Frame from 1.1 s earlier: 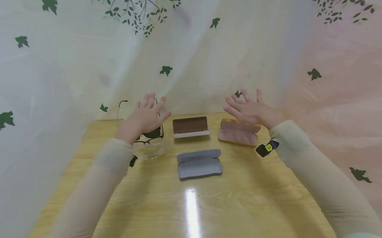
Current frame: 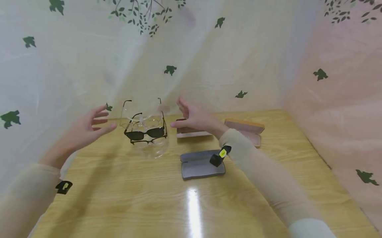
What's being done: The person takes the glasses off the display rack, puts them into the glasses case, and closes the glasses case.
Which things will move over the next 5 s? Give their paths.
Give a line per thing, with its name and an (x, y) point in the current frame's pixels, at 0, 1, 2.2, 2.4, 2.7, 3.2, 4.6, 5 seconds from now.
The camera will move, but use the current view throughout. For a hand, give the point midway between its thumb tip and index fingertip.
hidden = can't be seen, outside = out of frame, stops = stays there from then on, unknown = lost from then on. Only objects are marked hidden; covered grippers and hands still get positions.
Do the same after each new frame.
thin metal-framed glasses: (142, 123) (142, 123) (142, 122) (142, 122) (141, 120) (150, 111) (197, 127) (197, 129)
left hand: (113, 116) (117, 131) (120, 127) (121, 126) (122, 123) (130, 117) (175, 132) (175, 134)
right hand: (175, 110) (163, 118) (159, 117) (158, 117) (158, 114) (172, 99) (222, 119) (220, 124)

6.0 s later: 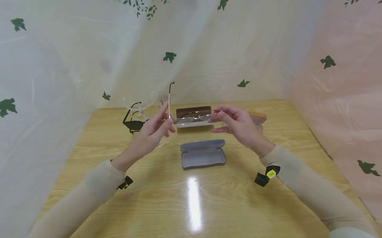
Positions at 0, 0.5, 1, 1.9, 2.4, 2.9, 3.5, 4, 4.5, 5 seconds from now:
thin metal-framed glasses: (196, 120) (197, 122) (199, 125) (201, 137) (203, 152) (204, 156) stops
left hand: (172, 111) (178, 117) (181, 126) (185, 137) (187, 153) (188, 157) (186, 158) (185, 156) (182, 150) (185, 147)
right hand: (215, 113) (218, 115) (218, 118) (221, 135) (222, 151) (222, 152) (220, 153) (223, 152) (226, 145) (225, 141)

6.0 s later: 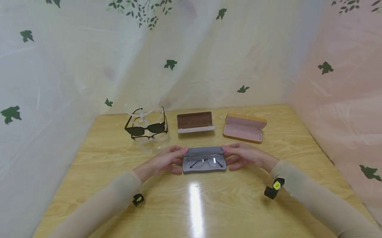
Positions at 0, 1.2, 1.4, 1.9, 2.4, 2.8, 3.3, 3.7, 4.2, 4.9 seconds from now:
left hand: (187, 150) (187, 162) (186, 161) (179, 154) (155, 135) (128, 118) (124, 120) (125, 122) (128, 123) (127, 125)
right hand: (223, 149) (222, 158) (222, 159) (222, 146) (206, 135) (188, 123) (173, 118) (167, 117) stops

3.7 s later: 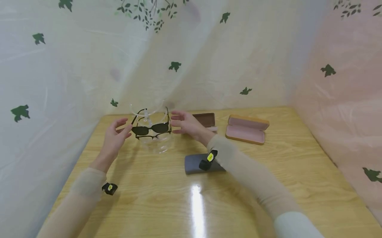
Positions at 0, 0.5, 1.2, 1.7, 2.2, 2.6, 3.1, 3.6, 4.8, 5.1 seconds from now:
black sunglasses: (150, 129) (151, 129) (151, 127) (154, 128) (177, 144) (198, 149) (206, 145) stops
left hand: (130, 122) (133, 123) (133, 125) (135, 126) (156, 148) (179, 152) (186, 138) stops
right hand: (171, 117) (169, 118) (170, 118) (172, 117) (193, 128) (215, 135) (225, 134) stops

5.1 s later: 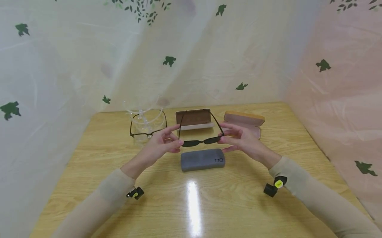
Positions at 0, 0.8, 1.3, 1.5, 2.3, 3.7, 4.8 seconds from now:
black sunglasses: (202, 141) (202, 142) (202, 144) (201, 144) (201, 144) (204, 138) (196, 120)
left hand: (183, 133) (183, 133) (182, 133) (181, 134) (185, 140) (186, 133) (178, 119)
right hand: (221, 132) (220, 132) (216, 142) (216, 142) (217, 139) (217, 132) (209, 115)

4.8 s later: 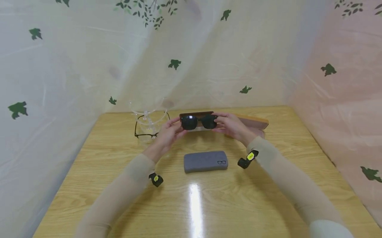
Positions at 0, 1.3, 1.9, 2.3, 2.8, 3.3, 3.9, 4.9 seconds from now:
black sunglasses: (199, 122) (198, 123) (199, 129) (200, 132) stops
white glasses case with brown lining: (198, 122) (198, 125) (199, 128) stops
left hand: (182, 120) (184, 122) (186, 127) (187, 133) (188, 133) (189, 133) (189, 133) (184, 125)
right hand: (213, 117) (214, 121) (215, 125) (216, 127) (216, 128) (217, 129) (217, 130) (218, 118)

